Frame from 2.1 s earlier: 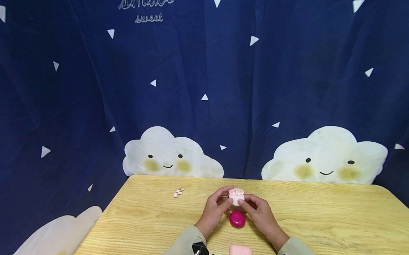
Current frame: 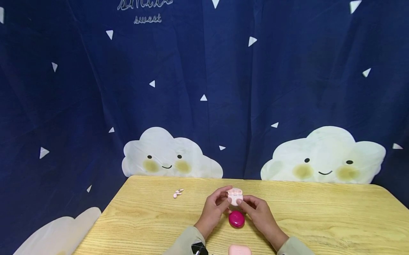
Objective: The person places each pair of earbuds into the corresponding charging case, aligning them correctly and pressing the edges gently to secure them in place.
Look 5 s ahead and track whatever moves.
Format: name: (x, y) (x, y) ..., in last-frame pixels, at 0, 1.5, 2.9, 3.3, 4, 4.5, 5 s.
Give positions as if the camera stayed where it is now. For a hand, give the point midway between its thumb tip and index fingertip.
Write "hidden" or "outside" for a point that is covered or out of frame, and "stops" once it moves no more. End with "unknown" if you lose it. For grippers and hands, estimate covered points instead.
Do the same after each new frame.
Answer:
pink earbud: (176, 195) (176, 195) hidden (176, 194) (175, 193) (172, 187) (174, 183)
left hand: (233, 193) (202, 183) (179, 192) (179, 195) (178, 194) (175, 188) (177, 183)

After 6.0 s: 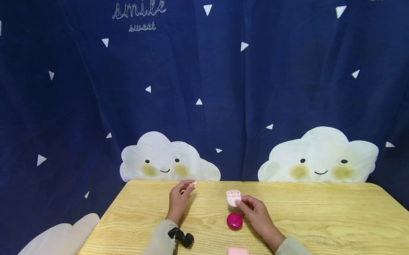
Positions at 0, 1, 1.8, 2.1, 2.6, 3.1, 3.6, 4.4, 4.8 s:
pink earbud: (193, 183) (214, 187) (220, 188) (221, 189) (223, 191) stops
left hand: (195, 183) (214, 186) (220, 188) (221, 188) (223, 190) stops

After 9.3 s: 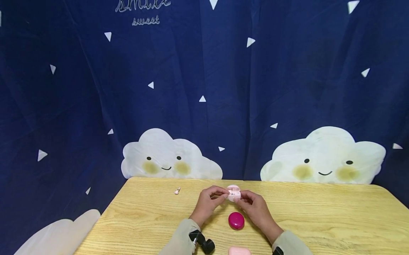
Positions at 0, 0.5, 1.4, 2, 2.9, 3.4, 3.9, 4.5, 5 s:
pink earbud: (177, 192) (177, 192) (177, 192) (180, 191) (180, 191) (184, 185) (200, 183) (219, 183) (222, 184)
left hand: (228, 193) (210, 183) (182, 187) (181, 190) (182, 191) (188, 185) (202, 182) (219, 183) (223, 184)

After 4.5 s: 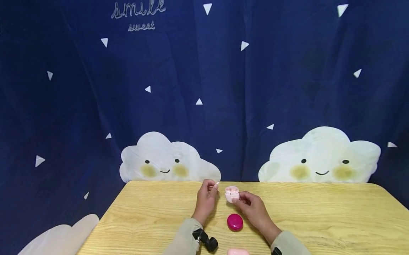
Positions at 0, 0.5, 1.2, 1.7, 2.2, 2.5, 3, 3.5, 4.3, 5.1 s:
pink earbud: (217, 184) (219, 185) (218, 186) (221, 185) (222, 186) (222, 186) (227, 189) (228, 189) (229, 190) (232, 192)
left hand: (218, 185) (221, 185) (222, 185) (222, 184) (223, 184) (223, 184) (227, 187) (228, 188) (229, 189) (231, 191)

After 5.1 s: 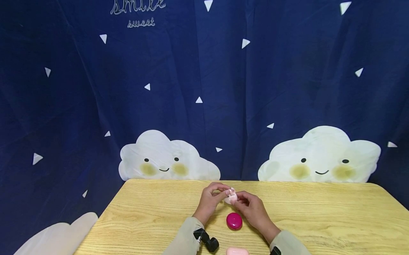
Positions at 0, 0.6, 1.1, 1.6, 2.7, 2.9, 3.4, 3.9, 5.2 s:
right hand: (234, 199) (234, 199) (235, 196) (237, 194) (240, 190) (240, 190) (239, 190) stops

